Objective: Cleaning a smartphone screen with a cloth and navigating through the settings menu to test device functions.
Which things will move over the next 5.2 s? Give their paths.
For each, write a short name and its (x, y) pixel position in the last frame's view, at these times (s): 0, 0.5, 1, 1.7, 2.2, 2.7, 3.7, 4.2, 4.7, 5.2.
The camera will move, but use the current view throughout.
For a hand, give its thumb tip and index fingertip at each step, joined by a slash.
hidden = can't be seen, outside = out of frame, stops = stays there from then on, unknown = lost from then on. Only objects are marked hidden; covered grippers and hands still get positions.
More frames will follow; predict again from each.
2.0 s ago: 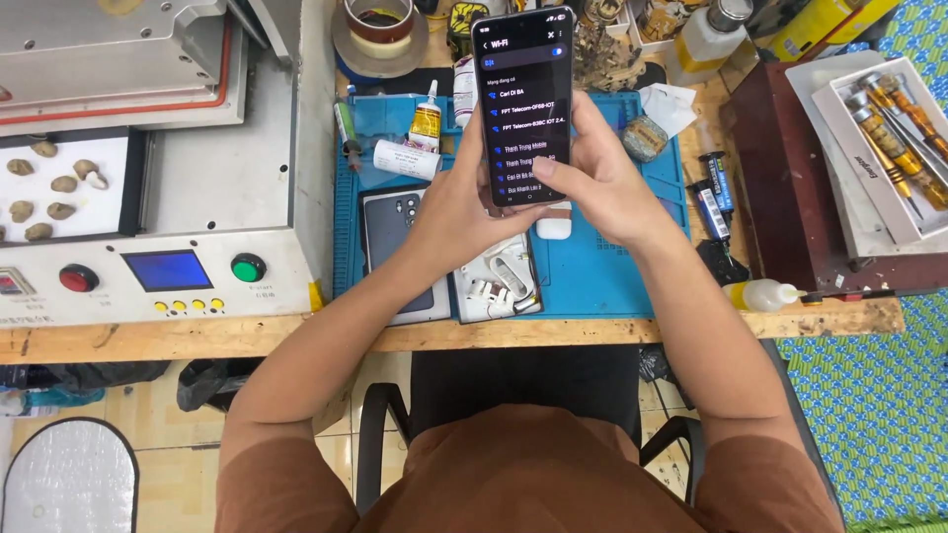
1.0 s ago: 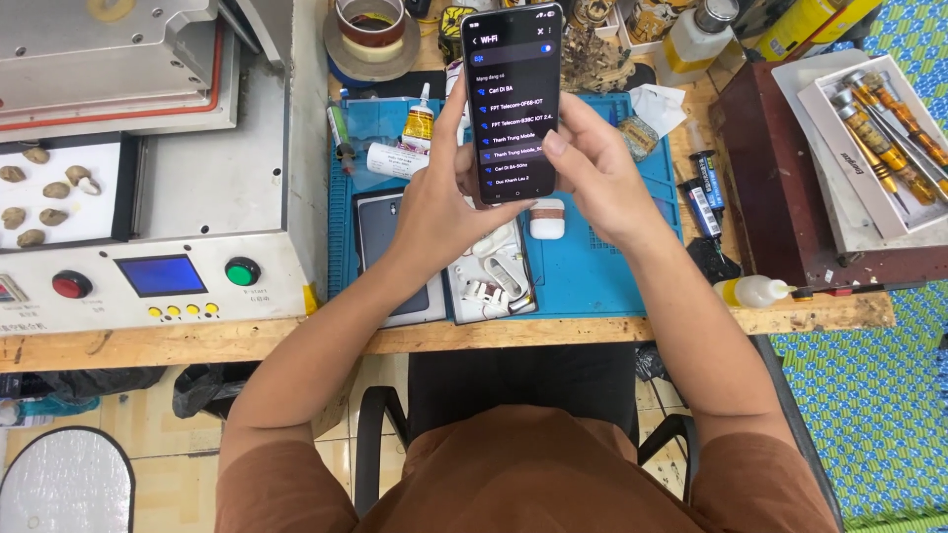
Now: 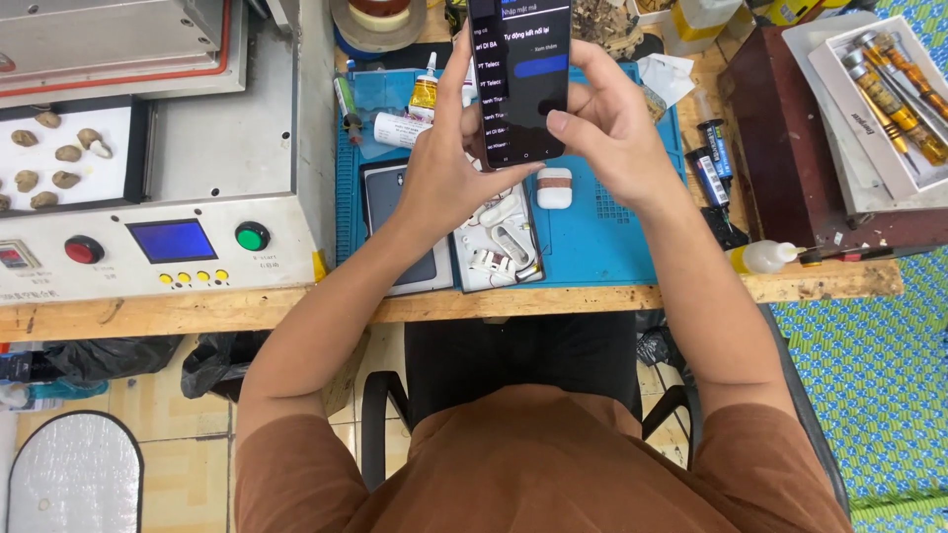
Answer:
right hand: (548, 113)/(537, 53) (545, 111)/(538, 48) (554, 97)/(538, 46) (559, 91)/(543, 43) (558, 94)/(541, 41) (569, 83)/(541, 49) (558, 93)/(542, 43) (541, 102)/(540, 51) (557, 88)/(538, 50) (576, 74)/(552, 79)

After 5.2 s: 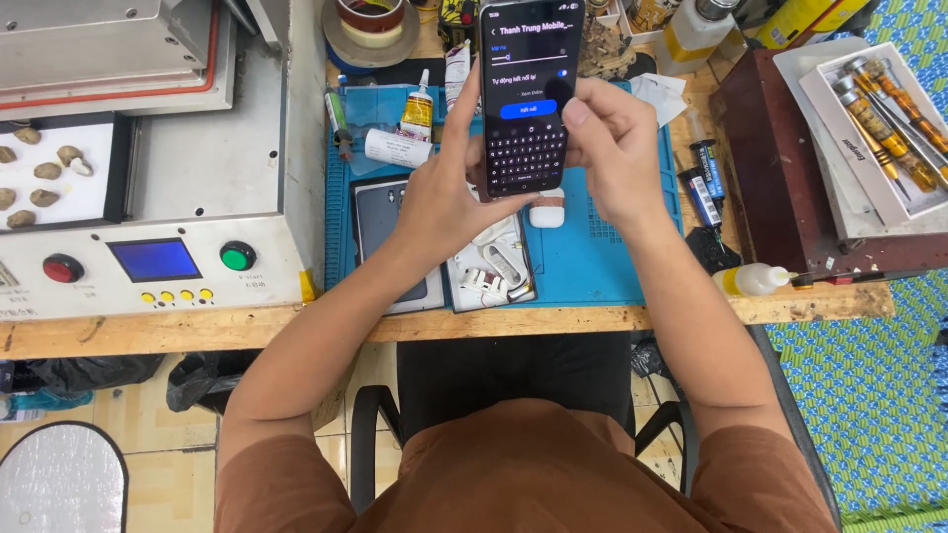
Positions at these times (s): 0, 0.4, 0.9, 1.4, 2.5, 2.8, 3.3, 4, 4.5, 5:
black smartphone: (527, 99) (529, 101) (524, 96) (528, 90) (542, 103) (529, 108) (528, 129) (526, 118) (531, 113) (534, 113)
left hand: (543, 203)/(470, 74) (545, 201)/(471, 74) (544, 191)/(470, 70) (550, 185)/(467, 51) outside outside (521, 470)/(555, 436) (567, 482)/(537, 414) (468, 113)/(483, 85) (499, 37)/(502, 5)
right hand: (568, 104)/(544, 106) (560, 108)/(544, 110) (553, 117)/(532, 94) (588, 91)/(495, 78) (594, 99)/(496, 109) (582, 106)/(489, 118) (582, 114)/(492, 141) (581, 114)/(493, 139) (580, 112)/(494, 120) (587, 110)/(496, 110)

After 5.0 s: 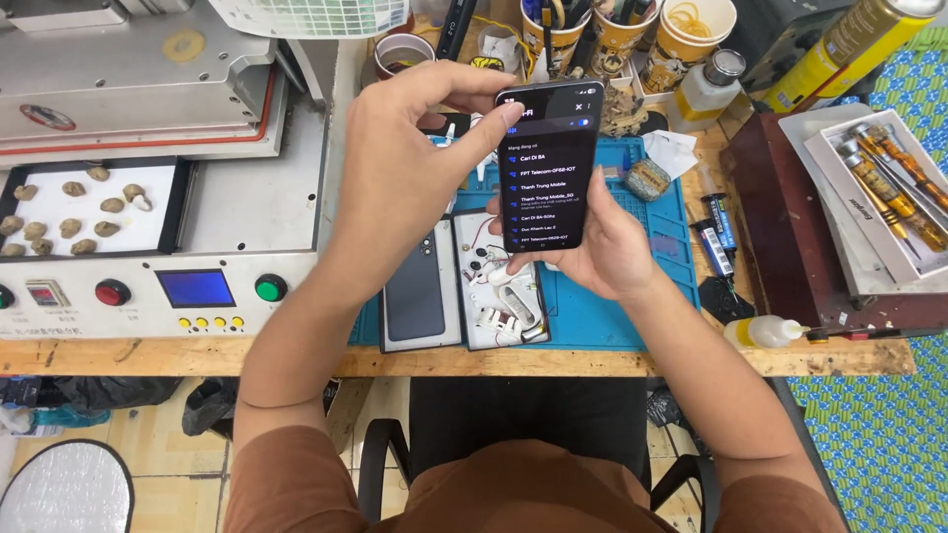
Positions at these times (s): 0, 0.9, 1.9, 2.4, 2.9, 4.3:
left hand: (514, 110)/(517, 83) (503, 138)/(497, 75) (503, 112)/(499, 82) (484, 105)/(487, 96) (403, 152)/(368, 126) (543, 429)/(569, 424)
right hand: (595, 169)/(512, 165) (580, 172)/(513, 160) (539, 230)/(529, 155) (543, 229)/(525, 157) (544, 224)/(526, 162) (554, 206)/(537, 169)

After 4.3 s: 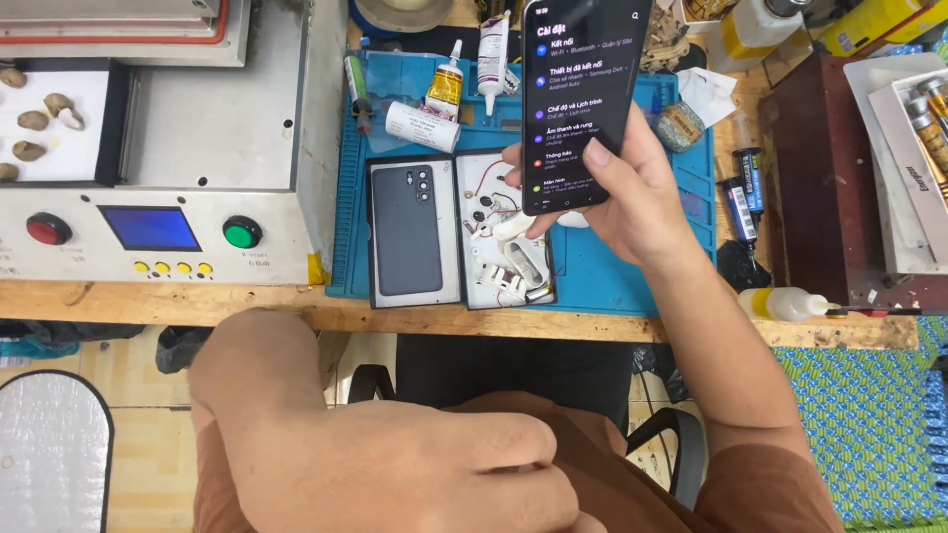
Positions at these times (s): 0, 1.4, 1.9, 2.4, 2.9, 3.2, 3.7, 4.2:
black smartphone: (576, 101) (617, 76) (613, 79) stops
left hand: (606, 459)/(627, 442) (597, 25)/outside (598, 26)/outside (592, 16)/outside outside outside (582, 6)/outside (592, 25)/outside
right hand: (587, 150)/(567, 101) (688, 101)/(600, 51) (681, 107)/(599, 55) (584, 161)/(596, 60) (574, 171)/(595, 71) (584, 167)/(591, 70) (651, 126)/(592, 60) (662, 116)/(596, 63)

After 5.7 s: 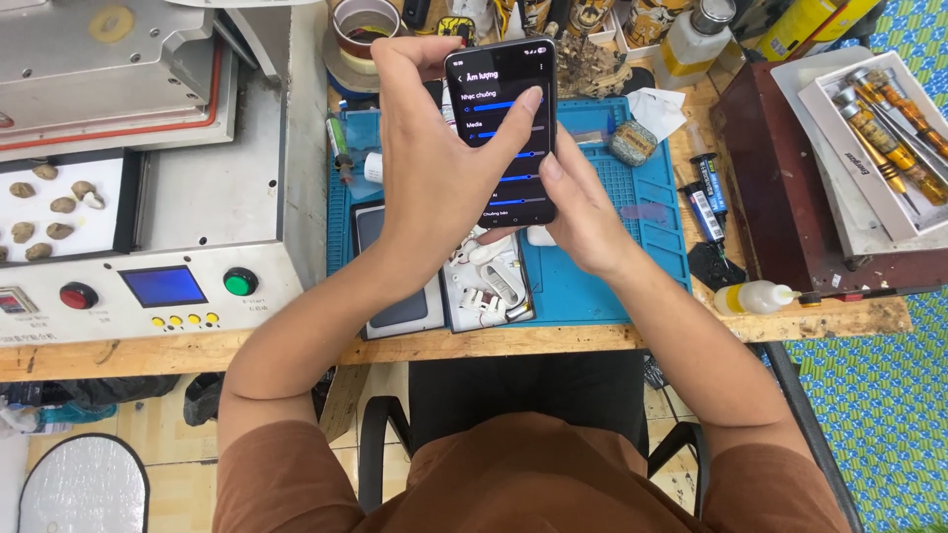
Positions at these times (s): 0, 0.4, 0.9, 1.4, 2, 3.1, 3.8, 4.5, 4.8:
black smartphone: (505, 138) (515, 131) (513, 132) (503, 139) (529, 124) (518, 132) (521, 132) (515, 122) (510, 134)
left hand: (527, 99)/(451, 54) (492, 65)/(463, 43) (522, 87)/(460, 38) (547, 108)/(446, 55) (465, 46)/(481, 18) (474, 54)/(464, 47) (477, 52)/(473, 36) (306, 483)/(361, 478) (381, 438)/(403, 440)
right hand: (542, 159)/(510, 106) (554, 152)/(508, 105) (556, 150)/(510, 104) (556, 151)/(507, 120) (589, 123)/(499, 111) (568, 140)/(492, 122) (572, 139)/(492, 121) (521, 182)/(507, 116) (507, 190)/(499, 127)

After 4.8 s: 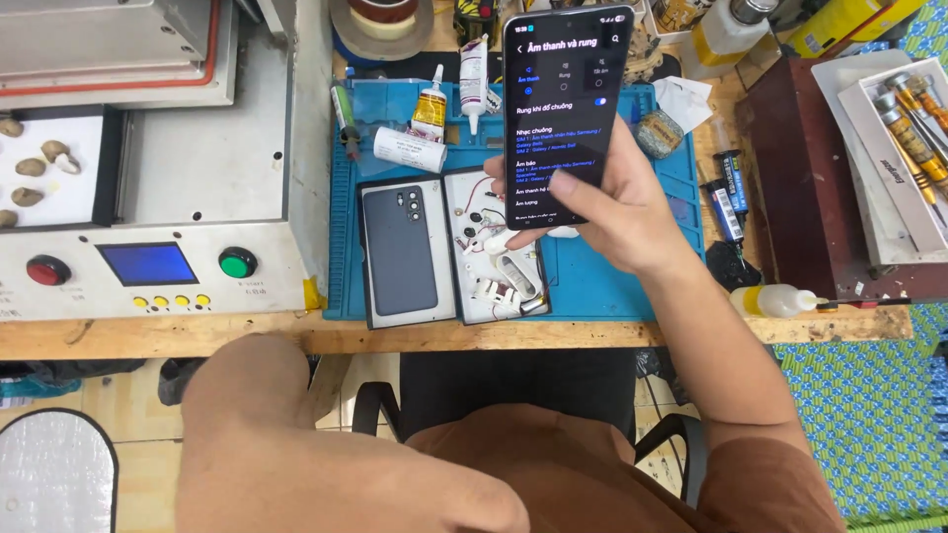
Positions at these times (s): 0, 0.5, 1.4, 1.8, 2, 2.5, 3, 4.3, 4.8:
left hand: (514, 507)/(498, 485) (595, 518)/(559, 410) (533, 46)/outside (543, 59)/outside (523, 27)/outside (523, 22)/outside (526, 25)/outside (581, 65)/outside (602, 69)/(547, 18)
right hand: (555, 183)/(548, 111) (570, 165)/(551, 105) (584, 164)/(553, 89) (591, 158)/(555, 90) (572, 167)/(552, 92) (560, 176)/(552, 92) (557, 185)/(551, 96) (592, 159)/(562, 80) (583, 165)/(552, 87)

